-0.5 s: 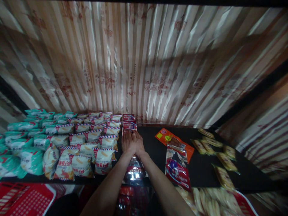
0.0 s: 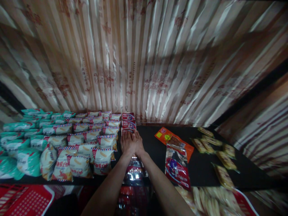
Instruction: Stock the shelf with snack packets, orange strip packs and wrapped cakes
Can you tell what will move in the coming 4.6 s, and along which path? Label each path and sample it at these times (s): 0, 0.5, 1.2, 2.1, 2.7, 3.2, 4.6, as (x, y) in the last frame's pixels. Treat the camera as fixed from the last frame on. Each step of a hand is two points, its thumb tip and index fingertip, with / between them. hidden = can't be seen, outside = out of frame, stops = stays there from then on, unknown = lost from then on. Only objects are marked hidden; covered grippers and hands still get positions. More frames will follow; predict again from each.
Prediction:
left hand: (133, 137)/(133, 133) (132, 137)/(132, 133) (133, 137)/(132, 134) outside/(126, 212) unknown
right hand: (130, 139)/(129, 133) (130, 139)/(129, 133) (131, 140)/(130, 133) outside/(118, 208) (122, 215)/(118, 210) outside/(119, 212) outside

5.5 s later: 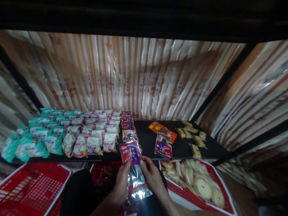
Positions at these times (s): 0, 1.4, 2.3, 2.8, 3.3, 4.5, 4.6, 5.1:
red and silver snack packet: (135, 170) (131, 138) (131, 139) (132, 140) (131, 140) (132, 140) stops
left hand: (131, 159)/(132, 162) (126, 145)/(125, 139) (128, 144)/(124, 137) (129, 138)/(124, 133) (128, 137)/(123, 132) (128, 140)/(126, 133) stops
right hand: (141, 161)/(139, 159) (136, 134)/(135, 132) (136, 135)/(134, 133) (135, 136)/(135, 133) (133, 135)/(136, 129) (129, 131)/(127, 128) stops

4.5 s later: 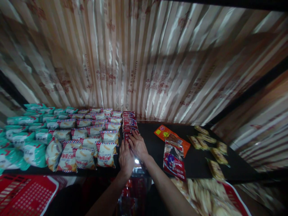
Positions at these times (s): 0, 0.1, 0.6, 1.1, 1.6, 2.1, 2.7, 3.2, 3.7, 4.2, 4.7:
left hand: (129, 150)/(126, 141) (129, 150)/(126, 142) (128, 151)/(127, 143) (128, 152)/(127, 143) (128, 152)/(127, 143) (128, 152)/(127, 143) (128, 151)/(126, 142) (129, 150)/(125, 142) (133, 181)/(137, 168) outside (119, 209)/(123, 203)

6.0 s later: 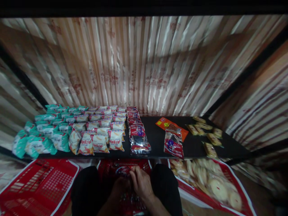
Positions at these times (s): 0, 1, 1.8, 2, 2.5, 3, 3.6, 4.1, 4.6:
red and silver snack packet: (125, 179) (145, 172) (143, 176) (145, 177) (157, 169) (152, 155) (141, 124) (135, 115) (134, 115)
left hand: (129, 173)/(130, 172) (140, 175)/(134, 166) (142, 178)/(142, 174) (142, 176)/(145, 175) (156, 172)/(153, 168) (151, 164)/(145, 153) (141, 128)/(138, 122) (137, 119)/(137, 116) (137, 121)/(138, 119)
right hand: (132, 171)/(131, 175) (151, 162)/(146, 160) (149, 172)/(146, 164) (154, 174)/(156, 165) (163, 168)/(164, 164) (159, 154)/(162, 150) (145, 121)/(145, 119) (140, 114)/(139, 113) (137, 114)/(136, 114)

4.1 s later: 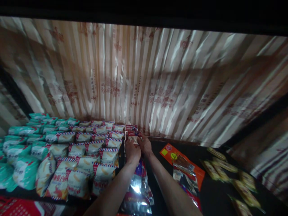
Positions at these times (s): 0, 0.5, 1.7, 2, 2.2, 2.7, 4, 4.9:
left hand: (135, 145)/(135, 141) (134, 148)/(136, 145) (132, 146)/(134, 143) (133, 146)/(133, 142) (134, 149)/(134, 142) (137, 165)/(139, 156) unknown
right hand: (139, 137)/(138, 135) (136, 137)/(135, 136) (133, 137)/(135, 134) (133, 136)/(136, 133) (135, 136)/(137, 133) (141, 149)/(140, 148) outside unknown

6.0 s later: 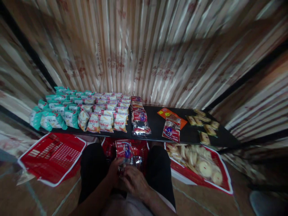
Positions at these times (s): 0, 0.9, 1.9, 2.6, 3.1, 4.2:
red and silver snack packet: (125, 158) (146, 159) (148, 122) (140, 106) (139, 106) (138, 104)
left hand: (124, 167)/(122, 164) (143, 154)/(146, 155) (148, 119)/(145, 118) (139, 112)/(139, 108) (138, 112)/(139, 110) (138, 112)/(136, 111)
right hand: (125, 178)/(123, 179) (151, 147)/(148, 146) (152, 121)/(155, 117) (143, 105)/(143, 104) (142, 106)/(142, 105) (137, 105)/(140, 102)

